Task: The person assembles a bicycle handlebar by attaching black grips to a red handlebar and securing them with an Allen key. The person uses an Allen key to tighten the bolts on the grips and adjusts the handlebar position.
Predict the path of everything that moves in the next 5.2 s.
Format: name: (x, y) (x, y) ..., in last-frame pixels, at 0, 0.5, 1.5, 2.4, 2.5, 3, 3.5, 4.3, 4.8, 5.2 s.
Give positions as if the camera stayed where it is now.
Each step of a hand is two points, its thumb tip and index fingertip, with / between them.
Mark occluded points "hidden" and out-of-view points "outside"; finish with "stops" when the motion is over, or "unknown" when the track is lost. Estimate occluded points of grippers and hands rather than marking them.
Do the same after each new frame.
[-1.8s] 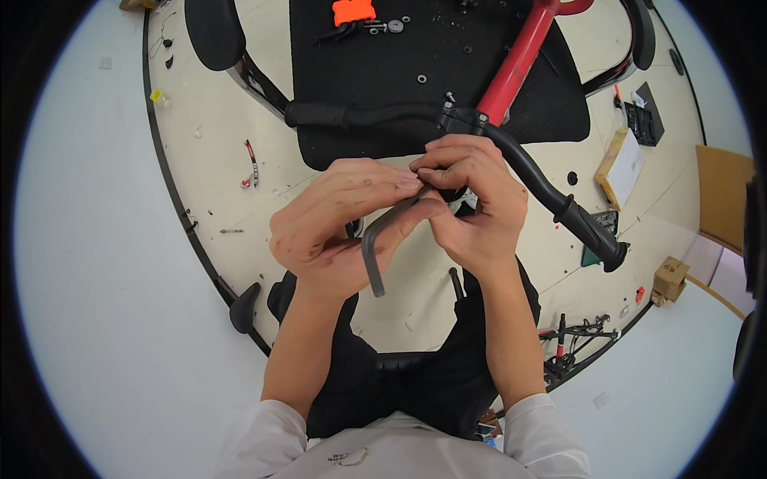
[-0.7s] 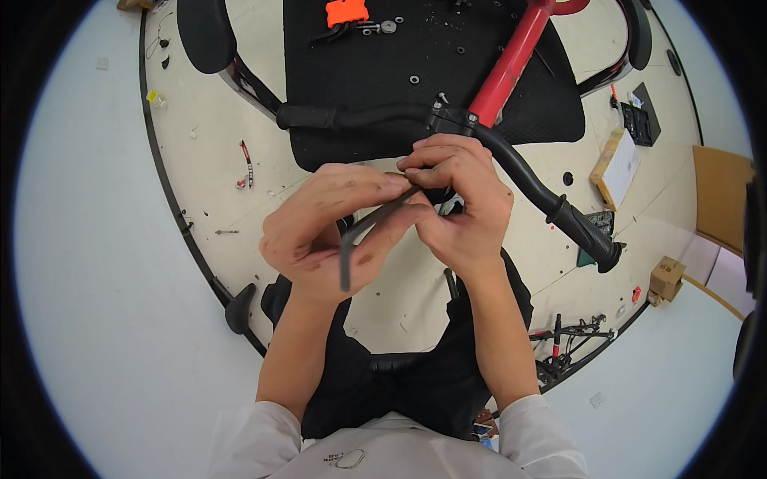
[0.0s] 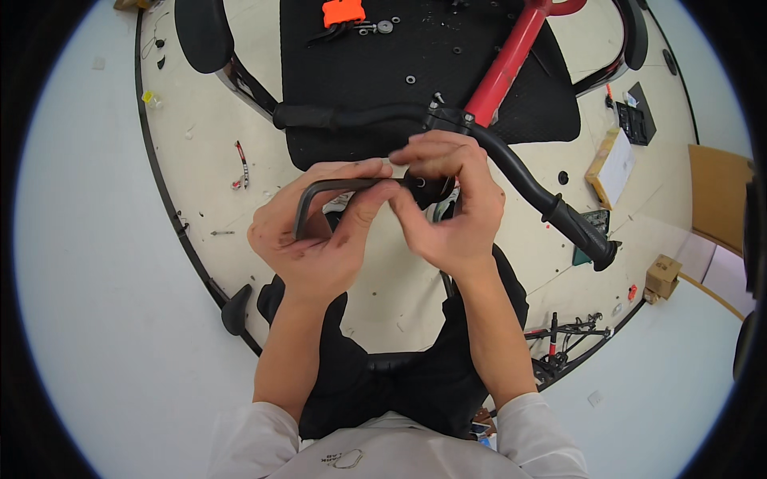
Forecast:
dark metal Allen key: (342, 184) (366, 184) hidden hidden hidden hidden (500, 185) (436, 209) (408, 182) (387, 162)
black handlebar with grips and stem: (448, 119) (449, 119) (450, 122) (478, 117) (481, 117) (495, 120) (490, 117) (518, 171) (484, 152) (501, 143)
red bicycle frame with fork: (508, 60) (508, 60) (489, 20) (477, 49) (480, 49) (479, 46) (464, 49) (429, 88) (432, 60) (432, 60)
left hand: (386, 193)/(373, 166) (394, 196)/(380, 169) (436, 191)/(419, 153) (483, 189)/(452, 146) (486, 190)/(454, 146) (482, 187)/(457, 144) (490, 167)/(457, 133) (484, 154)/(460, 122) (437, 227)/(440, 209) (480, 256)/(485, 263)
right hand: (397, 184)/(411, 176) (410, 187)/(410, 171) (422, 105)/(410, 83) (488, 165)/(463, 154) (496, 165)/(465, 156) (482, 187)/(469, 169) (575, 259)/(530, 204) (434, 287)/(432, 284) (398, 268)/(389, 260) (373, 237)/(372, 230)

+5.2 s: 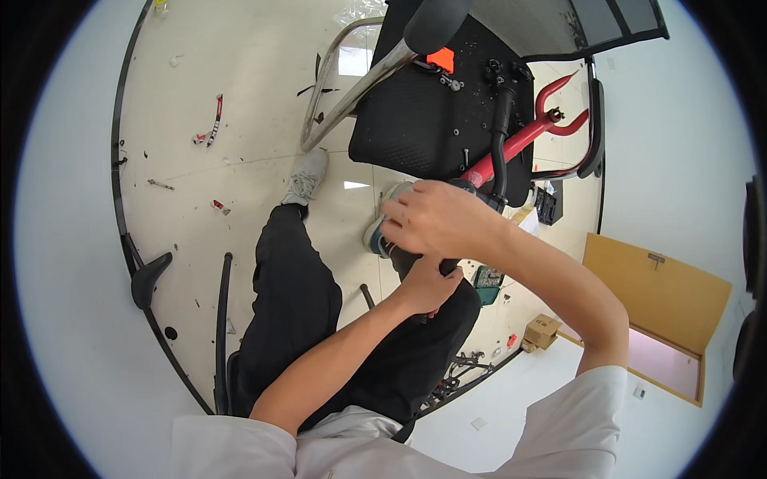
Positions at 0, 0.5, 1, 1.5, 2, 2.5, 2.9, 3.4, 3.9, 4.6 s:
dark metal Allen key: (449, 184) (436, 161) (478, 174) (480, 212) (449, 233) (452, 190) (466, 212) (471, 207) (470, 196) (400, 197)
black handlebar with grips and stem: (497, 198) (491, 220) (488, 218) (482, 197) (484, 199) (491, 190) (501, 203) (513, 207) (527, 214) (519, 200)
left hand: (462, 267)/(460, 274) (463, 279)/(458, 286) (463, 276)/(453, 286) (466, 265)/(459, 277) (458, 254)/(445, 228) (449, 217)/(437, 193) (455, 231)/(447, 209) (452, 229)/(451, 205) (454, 229)/(449, 200) (449, 211)/(438, 206)
right hand: (405, 233)/(410, 227) (465, 129)/(449, 112) (493, 150)/(480, 134) (491, 238)/(501, 236) (445, 283)/(458, 263) (454, 270)/(456, 243) (479, 271)/(479, 256) (483, 262)/(476, 254) (477, 247)/(481, 232) (400, 201)/(423, 196)

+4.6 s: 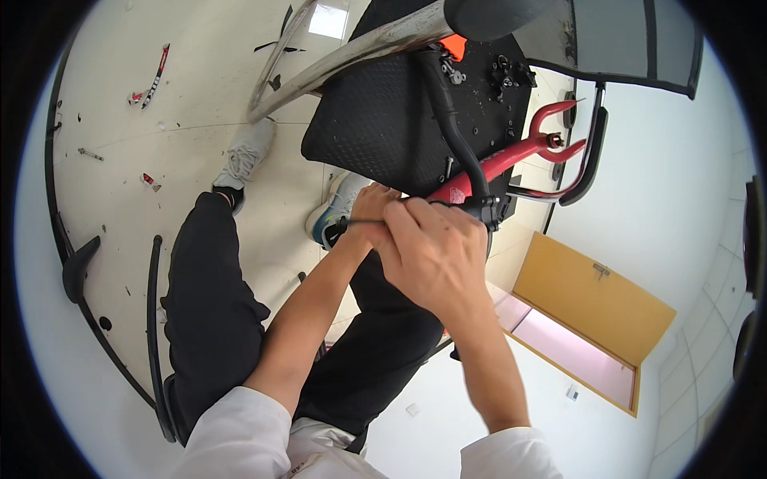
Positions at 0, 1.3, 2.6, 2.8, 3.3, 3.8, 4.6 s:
dark metal Allen key: (366, 222) (427, 293) hidden hidden (437, 292) (437, 261) (439, 271)
black handlebar with grips and stem: (485, 208) (447, 197) (382, 262) (432, 254) (459, 249) (456, 243) (452, 232)
red bicycle frame with fork: (499, 163) (489, 161) (523, 199) (523, 199) (523, 199) (494, 183) (493, 186)
left hand: (409, 214)/(397, 206) (401, 216)/(396, 208) (396, 307)/(387, 296) (381, 330)/(382, 314) (310, 229)/(302, 209) (353, 225)/(359, 190) (349, 237)/(344, 212)
right hand: (365, 226)/(397, 224) (404, 337)/(429, 306) (415, 197)/(420, 164) (355, 254)/(345, 234) (419, 319)/(432, 302) (439, 261)/(435, 261) (440, 267)/(431, 266)

